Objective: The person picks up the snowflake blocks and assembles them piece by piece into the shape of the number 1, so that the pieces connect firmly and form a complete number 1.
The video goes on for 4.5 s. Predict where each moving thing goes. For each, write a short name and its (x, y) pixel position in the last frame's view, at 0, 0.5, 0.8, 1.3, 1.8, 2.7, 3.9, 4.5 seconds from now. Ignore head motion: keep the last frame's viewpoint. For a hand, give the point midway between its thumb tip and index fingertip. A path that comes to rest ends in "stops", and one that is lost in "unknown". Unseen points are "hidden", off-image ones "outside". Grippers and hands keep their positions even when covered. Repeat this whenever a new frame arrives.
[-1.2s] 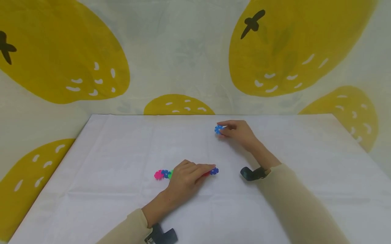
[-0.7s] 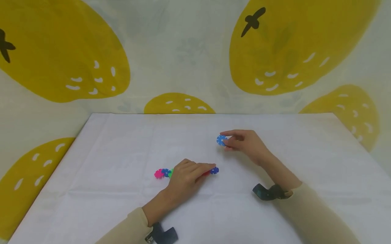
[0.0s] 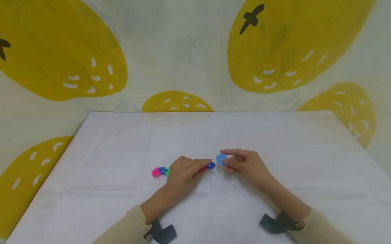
light blue snowflake block: (221, 159) (219, 161) (219, 162) (218, 166) (218, 166) (217, 165) (234, 144) (228, 129)
multicolored chain of snowflake blocks: (182, 169) (182, 169) (181, 169) (182, 170) (181, 171) (182, 167) (204, 151) (206, 149)
left hand: (213, 168) (213, 167) (213, 166) (213, 167) (213, 167) (214, 166) (174, 151) (182, 166)
right hand: (226, 157) (225, 160) (225, 161) (224, 167) (224, 167) (223, 165) (239, 144) (234, 127)

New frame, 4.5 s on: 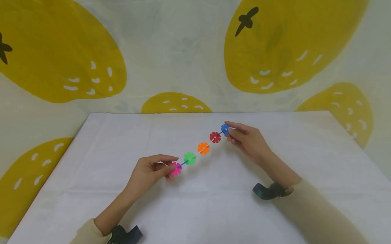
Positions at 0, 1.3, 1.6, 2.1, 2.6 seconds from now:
light blue snowflake block: (225, 129) (203, 120) (202, 118) (201, 120) (201, 124)
left hand: (180, 166) (197, 173) (202, 172) (208, 172) (209, 172)
right hand: (231, 127) (208, 119) (207, 119) (208, 120) (207, 123)

